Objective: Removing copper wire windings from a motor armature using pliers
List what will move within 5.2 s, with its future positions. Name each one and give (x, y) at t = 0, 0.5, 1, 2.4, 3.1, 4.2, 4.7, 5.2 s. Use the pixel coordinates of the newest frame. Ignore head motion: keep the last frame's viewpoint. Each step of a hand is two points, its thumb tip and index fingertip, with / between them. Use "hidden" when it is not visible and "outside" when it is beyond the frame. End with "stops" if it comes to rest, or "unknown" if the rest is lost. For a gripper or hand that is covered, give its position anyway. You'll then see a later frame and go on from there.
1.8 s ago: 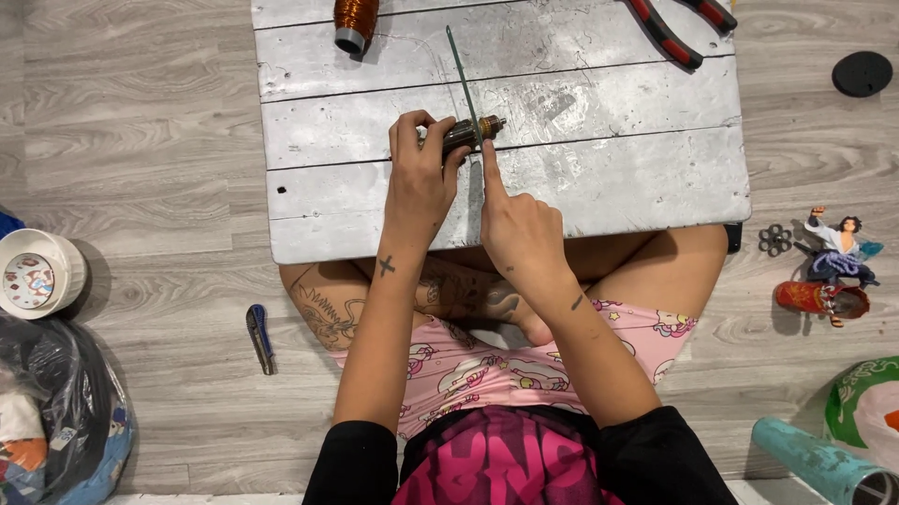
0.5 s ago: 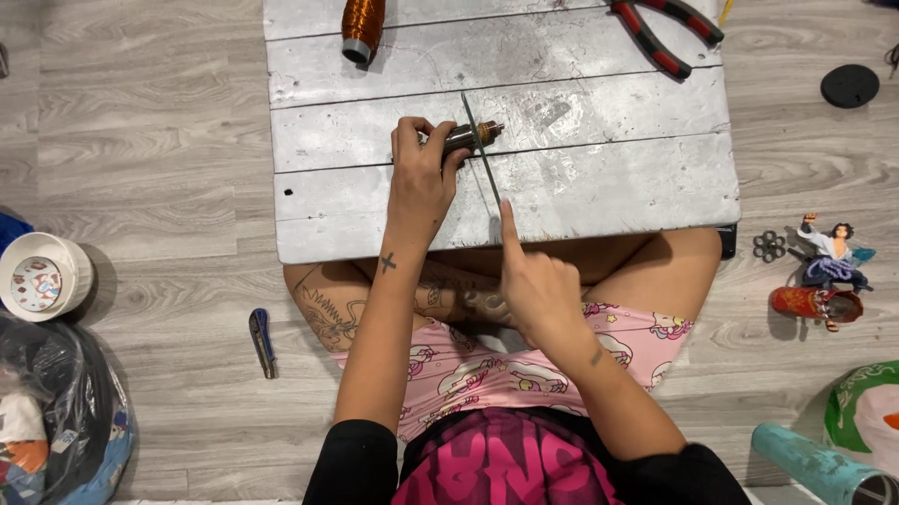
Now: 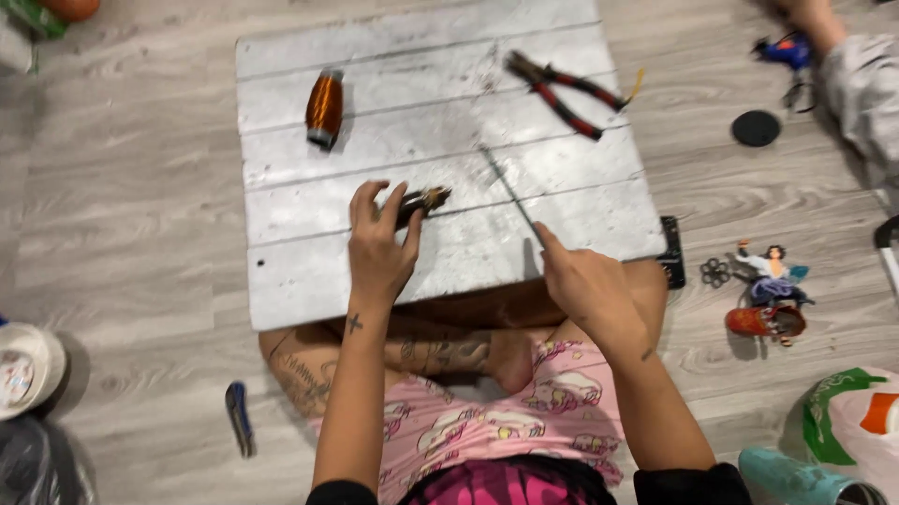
motor armature: (413, 205) (407, 210) (407, 210) (407, 210) (407, 210) (407, 210) (424, 165) (412, 126)
teal hacksaw blade: (523, 210) (501, 169) (507, 177) stops
black smartphone: (671, 252) (671, 252) (671, 252) (671, 252) (671, 252) (641, 166) (641, 157) outside
low white plank-pattern table: (442, 157) (442, 157) (442, 157) (445, 186) (450, 156) (429, 129) stops
left hand: (418, 211)/(404, 187) (381, 218)/(378, 248) (422, 238)/(423, 189) (307, 270)/(249, 250) (307, 253)/(255, 216) (421, 240)/(401, 197) (413, 179)/(418, 154) (461, 93)/(463, 74)
right hand: (547, 259)/(537, 226) (526, 207)/(543, 238) (517, 234)/(462, 185) (616, 216)/(656, 157) (689, 187)/(688, 156) (621, 186)/(656, 145) (620, 175)/(669, 125) (657, 21)/outside

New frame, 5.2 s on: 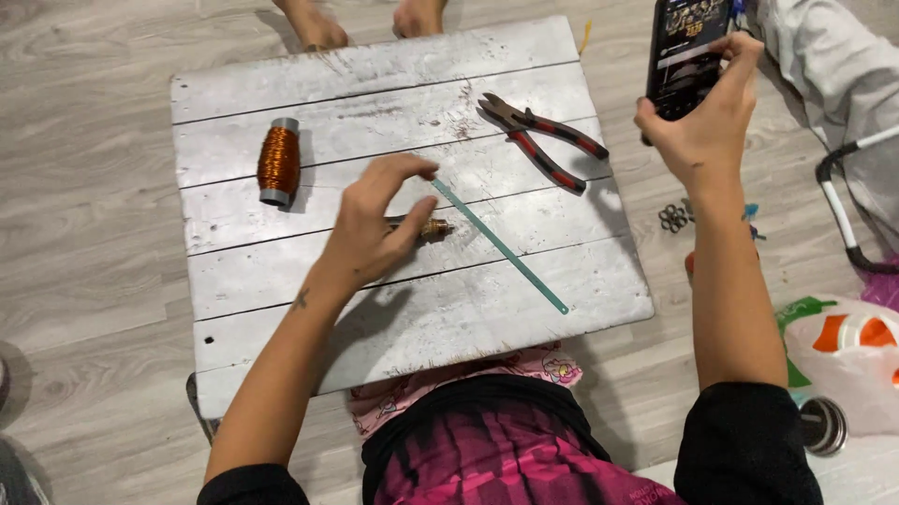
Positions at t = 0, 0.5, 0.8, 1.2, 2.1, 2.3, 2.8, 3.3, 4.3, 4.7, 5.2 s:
black smartphone: (688, 56) (407, 164) (419, 170) (418, 174) (388, 164) (398, 169) (404, 170) stops
left hand: (435, 198)/(436, 171) (418, 260)/(382, 156) (428, 257)/(396, 159) (426, 257)/(399, 159) (389, 238)/(354, 139) (394, 223)/(361, 138) (394, 247)/(374, 141) (402, 243)/(367, 151) (399, 251)/(376, 154) (391, 244)/(378, 153) (397, 239)/(371, 150)
right hand: (648, 100)/(714, 55) (384, 228)/(413, 116) (393, 232)/(425, 119) (395, 235)/(434, 122) (433, 214)/(410, 137) (426, 234)/(408, 153) (425, 214)/(405, 157) (424, 215)/(409, 166) (437, 208)/(417, 166) (422, 248)/(405, 175) (425, 241)/(406, 168)

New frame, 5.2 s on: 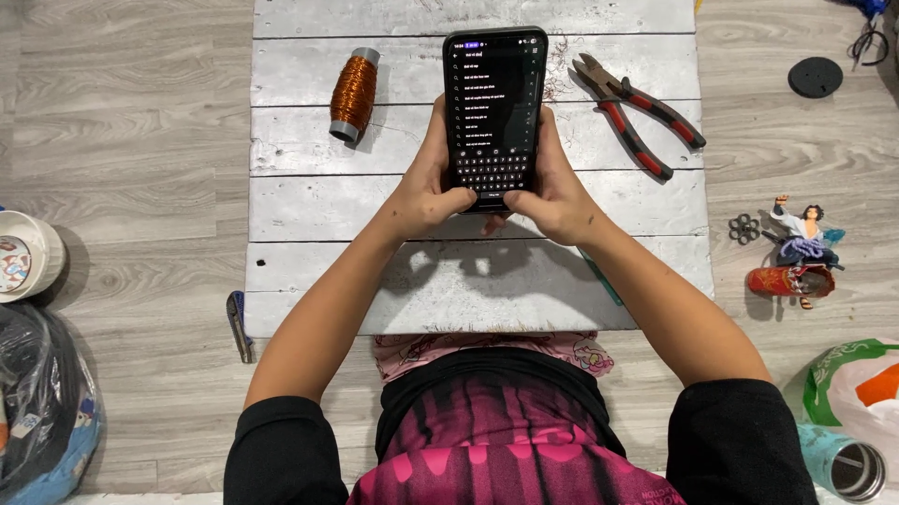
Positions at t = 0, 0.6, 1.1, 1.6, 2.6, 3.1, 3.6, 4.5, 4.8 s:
motor armature: (445, 183) (445, 183) (445, 183) (445, 183) (445, 183) (445, 183) (445, 183) (463, 183) (466, 186)
black smartphone: (493, 119) (497, 122) (497, 119) (496, 119) (581, 160) (616, 170) (722, 176) (704, 215) (709, 206)
left hand: (478, 187)/(472, 82) (484, 177)/(475, 89) (486, 185)/(469, 85) (482, 186)/(461, 81) (537, 235)/(551, 123) (574, 208)/(600, 126) (696, 254)/(722, 153) (484, 191)/(491, 149) (472, 198)/(478, 159)
right hand: (506, 195)/(508, 108) (503, 165)/(510, 104) (504, 181)/(509, 108) (514, 203)/(505, 127) (569, 241)/(627, 145) (586, 255)/(672, 170) (619, 246)/(752, 161) (694, 239)/(701, 239) (712, 248)/(722, 235)

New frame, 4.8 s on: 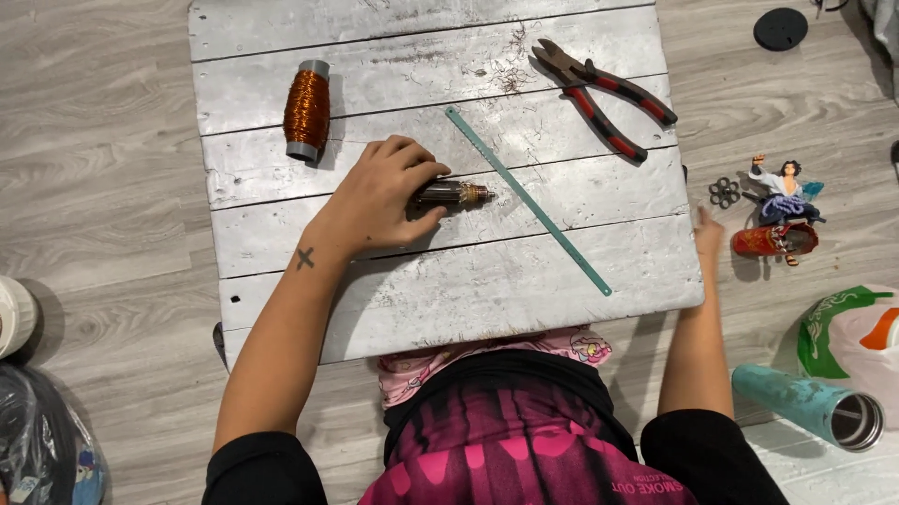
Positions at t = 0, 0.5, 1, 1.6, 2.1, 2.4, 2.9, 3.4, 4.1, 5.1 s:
teal hacksaw blade: (528, 201) (530, 205) (517, 202) (472, 171) (500, 167) (469, 163) (463, 175) (460, 171) (453, 148) (473, 192)
left hand: (442, 215)/(444, 174) (446, 215)/(448, 183) (449, 210)/(450, 179) (450, 192)/(444, 169) (448, 193)/(441, 166) (448, 194)/(444, 167) (448, 195)/(444, 168) (448, 194)/(442, 170) (448, 194)/(442, 170) (457, 192)/(472, 157)
right hand: (692, 221)/(701, 207) (581, 276)/(587, 260) (582, 281)/(574, 249) (513, 276)/(506, 227) (520, 266)/(519, 215) (502, 276)/(502, 221) (493, 282)/(488, 217) (487, 283)/(483, 216) (483, 271)/(480, 208) (723, 235)/(727, 212)

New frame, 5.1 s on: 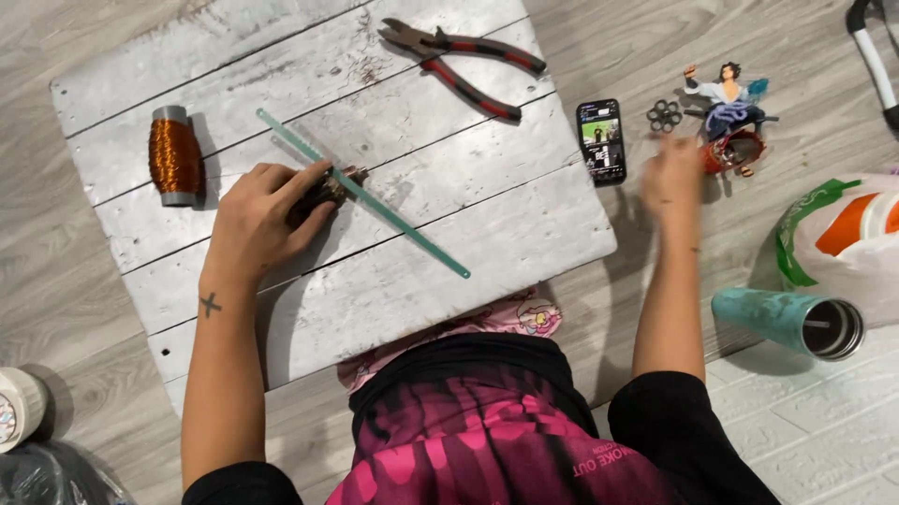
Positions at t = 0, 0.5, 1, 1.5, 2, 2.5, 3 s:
teal hacksaw blade: (362, 194) (377, 190) (373, 185) (358, 195) (348, 187) (294, 178) (291, 175)
left hand: (329, 202)/(327, 164) (333, 201)/(331, 169) (333, 198)/(328, 166) (322, 211)/(314, 162) (325, 214)/(304, 186) stops
right hand: (657, 163)/(656, 137) (606, 167)/(609, 134) (664, 158)/(675, 120) (428, 253)/(423, 221) (428, 237)/(420, 222) (352, 265)/(328, 205) (340, 261)/(324, 200)

